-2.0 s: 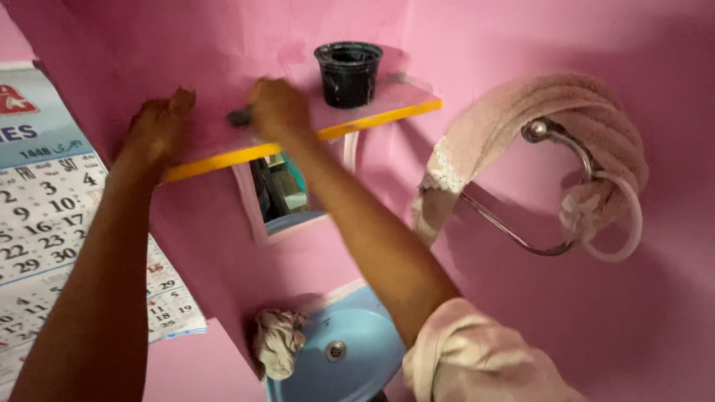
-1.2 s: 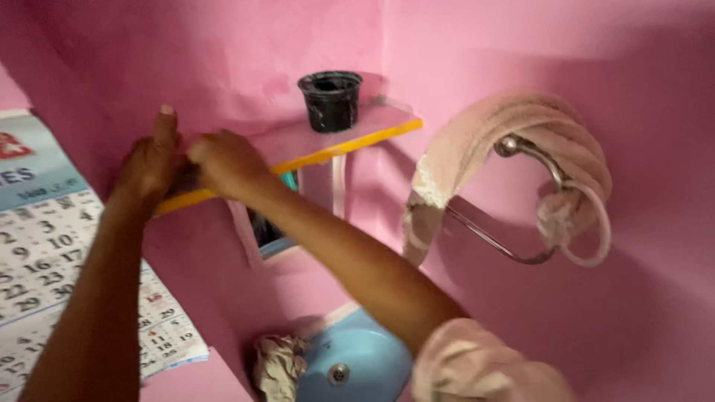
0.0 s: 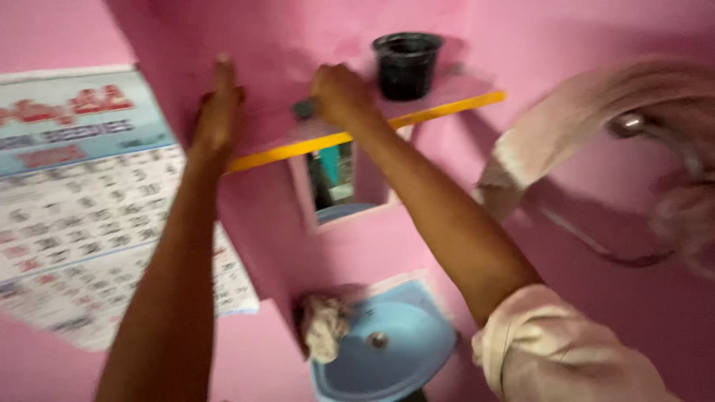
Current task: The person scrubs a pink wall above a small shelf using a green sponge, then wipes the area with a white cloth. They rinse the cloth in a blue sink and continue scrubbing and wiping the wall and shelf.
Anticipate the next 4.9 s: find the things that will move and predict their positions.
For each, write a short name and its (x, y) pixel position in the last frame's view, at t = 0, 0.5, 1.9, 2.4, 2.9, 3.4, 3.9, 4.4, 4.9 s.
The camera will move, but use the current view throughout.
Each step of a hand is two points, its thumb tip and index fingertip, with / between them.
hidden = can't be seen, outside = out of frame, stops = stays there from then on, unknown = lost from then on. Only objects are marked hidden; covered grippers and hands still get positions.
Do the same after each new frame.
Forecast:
green scrub sponge: (304, 108) (271, 125) (274, 110) (262, 136) (318, 116) (300, 127) (253, 136) (267, 129) hidden
left hand: (218, 56)/(230, 69) (248, 67)/(256, 118) (214, 52)/(214, 67) (205, 55)/(208, 63) (262, 61)/(247, 90) (253, 54)/(256, 86) (234, 63)/(238, 78) (234, 72)/(238, 82) (212, 58)/(203, 44)
right hand: (315, 103)/(322, 99) (284, 125)/(286, 117) (286, 91)/(291, 88) (282, 120)/(284, 119) (332, 108)/(329, 108) (318, 116)/(316, 117) (259, 131)/(271, 122) (268, 126)/(271, 125) (225, 131)/(241, 126)

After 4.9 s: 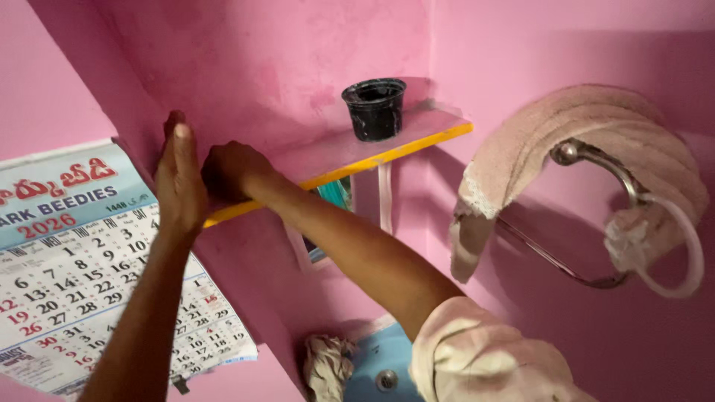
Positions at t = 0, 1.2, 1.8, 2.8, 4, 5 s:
green scrub sponge: hidden hidden hidden (212, 172) (220, 191) (221, 181)
left hand: (180, 128)/(178, 113) (187, 137)/(184, 128) (179, 132)/(189, 129) (173, 134)/(185, 131) (175, 133)/(187, 134) (173, 120)/(192, 124)
right hand: (208, 184)/(224, 178) (195, 181)/(205, 180) (193, 176)/(199, 173) (214, 172)/(224, 169) (216, 202)/(211, 192) (218, 196)/(221, 182)

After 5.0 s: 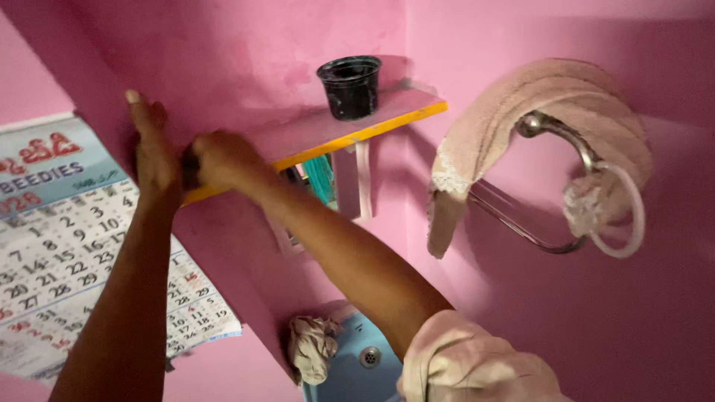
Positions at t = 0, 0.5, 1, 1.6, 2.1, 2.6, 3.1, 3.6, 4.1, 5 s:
green scrub sponge: (190, 165) (211, 163) (225, 151) (241, 153) (232, 160) (249, 155) (213, 159) (199, 154) (185, 149) (245, 156)
left hand: (131, 98)/(154, 105) (129, 102)/(148, 106) (140, 100)/(162, 118) (132, 109)/(153, 113) (146, 100)/(167, 112) (194, 102)/(212, 125) (146, 94)/(171, 105) (121, 105)/(127, 106) (120, 106)/(145, 109) (152, 109)/(162, 121)
right hand: (188, 180)/(190, 166) (216, 163)/(214, 155) (218, 154)/(231, 144) (253, 151)/(267, 142) (248, 150)/(238, 152) (259, 153)/(254, 148) (230, 153)/(224, 150) (158, 145)/(168, 140) (191, 143)/(196, 139) (242, 163)/(262, 157)

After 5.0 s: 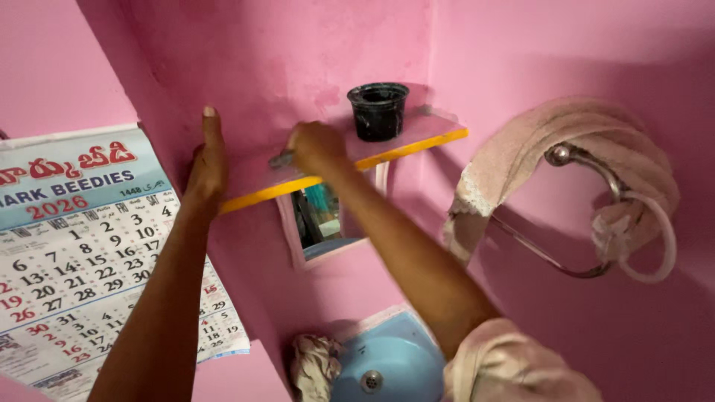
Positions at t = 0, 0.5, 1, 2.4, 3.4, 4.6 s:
green scrub sponge: (281, 161) (247, 177) hidden hidden (250, 166) (259, 172)
left hand: (211, 112)/(208, 123) (215, 106)/(240, 146) (208, 123)/(216, 110) (172, 145)/(193, 125) (167, 140)/(172, 115) (209, 110)/(214, 113)
right hand: (279, 167)/(296, 162) (259, 164)/(257, 162) (220, 164)/(230, 160) (197, 165)/(209, 154) (259, 164)/(248, 163) (256, 174)/(270, 163)

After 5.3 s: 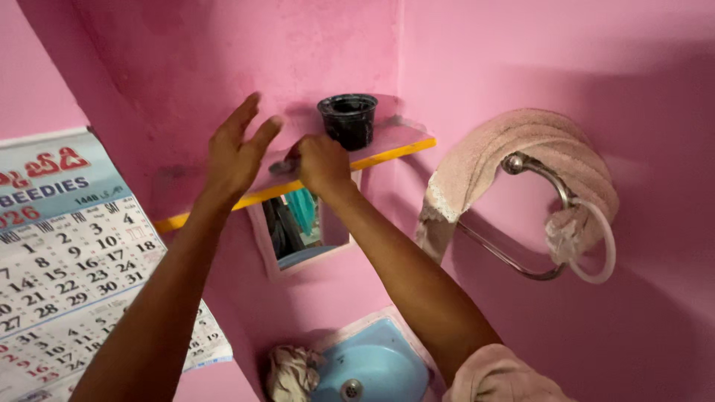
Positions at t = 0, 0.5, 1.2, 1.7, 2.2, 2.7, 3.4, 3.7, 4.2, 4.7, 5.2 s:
green scrub sponge: (284, 166) (287, 154) (284, 167) (283, 166) (297, 165) (330, 145) (287, 139) (316, 132) (298, 158) (333, 150) (320, 156)
black plastic cup: (349, 119) (361, 107) (275, 128) (258, 141) (233, 139) stops
left hand: (275, 123)/(253, 96) (340, 115)/(334, 98) (265, 131)/(250, 121) (242, 144)/(216, 127) (292, 144)/(285, 124) (286, 149)/(278, 128) (278, 165)/(290, 136) (281, 163)/(290, 131) (281, 162)/(283, 130) (275, 158)/(280, 129) (290, 155)/(289, 131)
right hand: (294, 162)/(295, 162) (305, 149)/(297, 144) (301, 163)/(285, 160) (299, 168)/(289, 162) (319, 157)/(310, 152) (341, 139)/(331, 138) (305, 131)/(305, 129) (296, 137)/(298, 133) (308, 154)/(313, 146) (351, 147)/(336, 150) (340, 150)/(320, 152)

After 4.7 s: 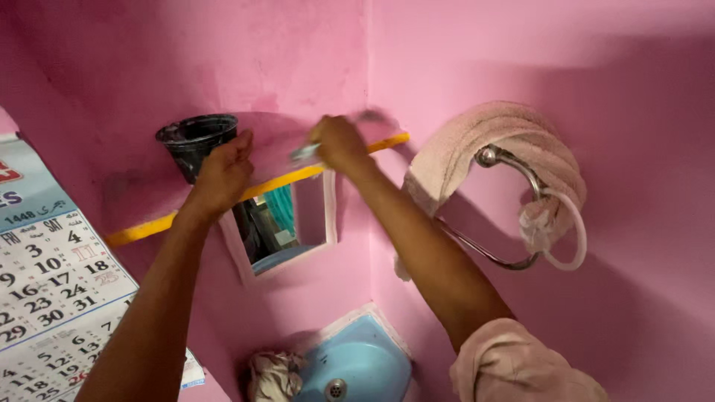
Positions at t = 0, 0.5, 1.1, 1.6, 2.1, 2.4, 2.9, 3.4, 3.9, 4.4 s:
green scrub sponge: (305, 152) (293, 158) (291, 159) (310, 150) (304, 157) (299, 154) (317, 149) (311, 148) (288, 156) (274, 159)
left hand: (246, 161)/(249, 131) (261, 158)/(259, 133) (272, 163)/(259, 150) (268, 165)/(260, 148) (264, 166)/(257, 131) (263, 168)/(259, 131) (261, 170)/(263, 142) (259, 171)/(259, 137) (259, 166)/(258, 130) (252, 159)/(253, 130)
right hand: (323, 149)/(308, 152) (313, 152)/(292, 154) (313, 153)/(295, 151) (323, 145)/(313, 145) (325, 151)/(315, 150) (320, 150)/(309, 149) (328, 145)/(319, 145) (320, 148)/(307, 144) (313, 150)/(301, 148) (278, 156)/(281, 149)

